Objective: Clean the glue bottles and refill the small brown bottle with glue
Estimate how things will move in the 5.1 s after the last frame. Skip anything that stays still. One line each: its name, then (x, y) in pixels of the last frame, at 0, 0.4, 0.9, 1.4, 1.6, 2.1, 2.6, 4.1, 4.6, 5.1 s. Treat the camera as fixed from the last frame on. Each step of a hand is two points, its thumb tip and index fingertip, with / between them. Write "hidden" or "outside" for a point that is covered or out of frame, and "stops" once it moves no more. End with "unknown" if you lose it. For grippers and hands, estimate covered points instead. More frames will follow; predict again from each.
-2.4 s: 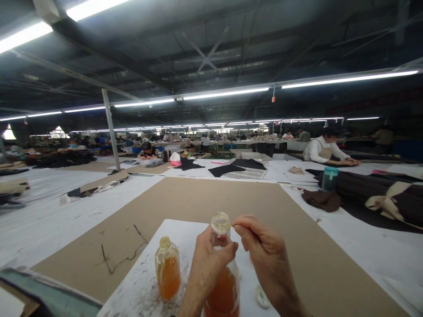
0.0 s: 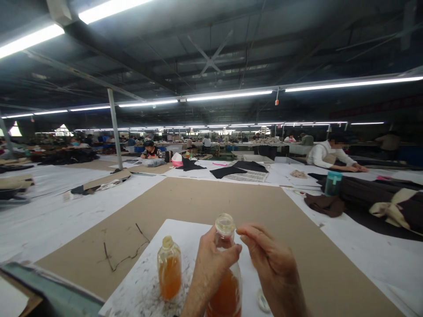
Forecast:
left hand: (237, 246)/(231, 243) (236, 245)/(231, 243) (236, 245)/(231, 241) (237, 243)/(233, 240) (236, 244)/(230, 241) (236, 245)/(229, 242) (237, 244)/(233, 238) (235, 234)/(230, 231) (235, 243)/(223, 223) (233, 244)/(228, 239)
right hand: (244, 236)/(235, 233) (261, 247)/(256, 229) (237, 229)/(229, 230) (236, 229)/(232, 237) (234, 228)/(235, 240) (240, 231)/(239, 238) (234, 226)/(230, 234) (237, 224)/(229, 226) (231, 219)/(226, 226) (232, 219)/(230, 228)

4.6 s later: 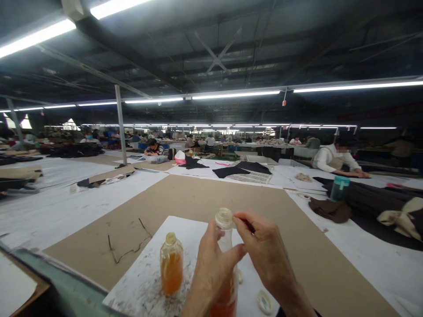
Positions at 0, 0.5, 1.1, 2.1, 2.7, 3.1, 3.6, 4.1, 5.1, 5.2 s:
left hand: (241, 244)/(229, 223) (238, 244)/(233, 239) (236, 243)/(233, 241) (238, 242)/(233, 238) (236, 243)/(231, 240) (236, 244)/(231, 240) (237, 244)/(232, 241) (237, 243)/(232, 237) stops
right hand: (238, 219)/(232, 226) (239, 220)/(236, 228) (262, 235)/(251, 221) (239, 224)/(232, 228) (244, 229)/(233, 228) (239, 224)/(233, 226) (260, 232)/(255, 218) (235, 225)/(230, 224) (246, 221)/(242, 228) (249, 218)/(242, 222)

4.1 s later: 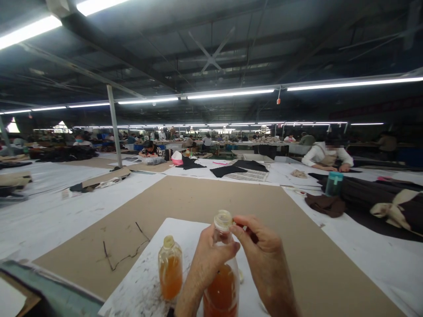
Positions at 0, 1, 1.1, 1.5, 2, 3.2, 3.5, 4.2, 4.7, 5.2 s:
large clear plastic bottle of amber glue: (221, 270) (222, 270) (221, 271) (222, 270) (215, 267) (211, 269) (221, 266) stops
left hand: (236, 244)/(231, 238) (235, 243)/(228, 240) (235, 244)/(229, 240) (236, 241)/(227, 239) (231, 227)/(221, 226) (222, 239)/(215, 228) (229, 247)/(230, 235) (234, 241)/(226, 239) (232, 242)/(228, 239) (234, 242)/(230, 236)
right hand: (234, 227)/(229, 225) (245, 222)/(241, 229) (248, 218)/(240, 223) (243, 230)/(235, 226) (235, 225)/(228, 222) (223, 224)/(215, 218) (238, 222)/(232, 219) (234, 220)/(224, 219) (234, 218)/(227, 227) (234, 221)/(229, 227)

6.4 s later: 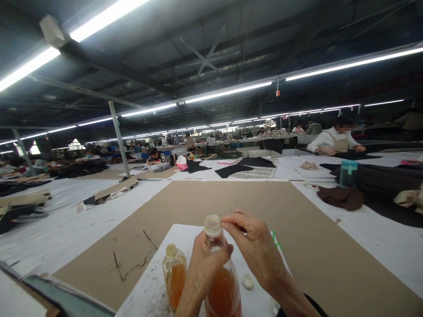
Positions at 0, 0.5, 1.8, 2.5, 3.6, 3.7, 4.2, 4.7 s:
left hand: (229, 246)/(226, 244) (229, 248)/(228, 247) (229, 246)/(226, 244) (228, 245)/(224, 245) (224, 270)/(231, 263) (224, 270)/(230, 264) (233, 250)/(224, 241) (229, 250)/(224, 249)
right hand: (227, 224)/(220, 235) (225, 221)/(225, 230) (225, 225)/(215, 226) (228, 223)/(228, 231) (225, 229)/(223, 240) (225, 229)/(224, 242) (225, 231)/(223, 241) (239, 230)/(234, 224)

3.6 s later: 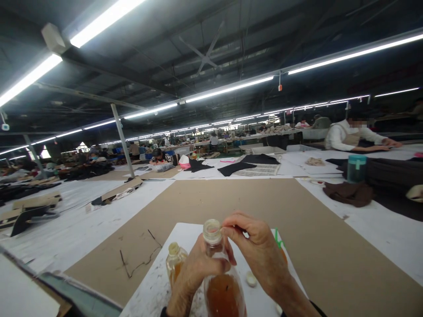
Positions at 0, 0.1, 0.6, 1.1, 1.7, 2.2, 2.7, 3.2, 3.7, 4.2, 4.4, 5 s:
left hand: (224, 268)/(230, 261) (224, 268)/(230, 263) (232, 248)/(223, 240) (229, 249)/(223, 247) (229, 250)/(224, 246) (228, 250)/(223, 248) (230, 251)/(224, 246) (227, 255)/(222, 251) (230, 250)/(226, 245) (227, 249)/(224, 243) (225, 250)/(220, 247) (228, 248)/(225, 239)
right hand: (224, 228)/(221, 239) (224, 228)/(222, 241) (224, 229)/(221, 240) (237, 229)/(233, 223) (230, 227)/(221, 234) (242, 215)/(240, 220) (226, 228)/(222, 236) (246, 214)/(242, 221) (228, 233)/(221, 238) (231, 231)/(224, 240) (240, 238)/(235, 243) (225, 230)/(220, 246)

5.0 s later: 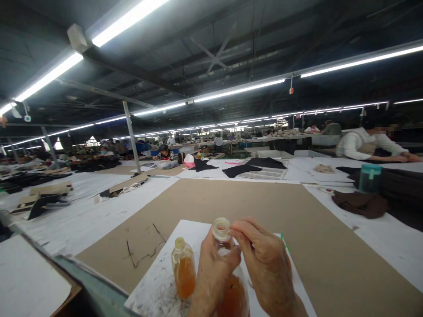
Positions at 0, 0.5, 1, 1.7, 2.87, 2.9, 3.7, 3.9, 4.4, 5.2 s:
large clear plastic bottle of amber glue: (227, 274) (220, 272) (220, 267) (216, 266) stops
left hand: (236, 246)/(233, 237) (231, 241)/(227, 239) (227, 241)/(223, 232) (223, 241)/(223, 229) (226, 243)/(225, 232) stops
right hand: (235, 228)/(230, 242) (254, 244)/(247, 246) (230, 226)/(226, 232) (222, 215)/(220, 227) (225, 217)/(219, 222) (224, 217)/(219, 223) (234, 219)/(225, 217) (224, 220)/(216, 224) (224, 218)/(217, 223) (228, 227)/(224, 223)

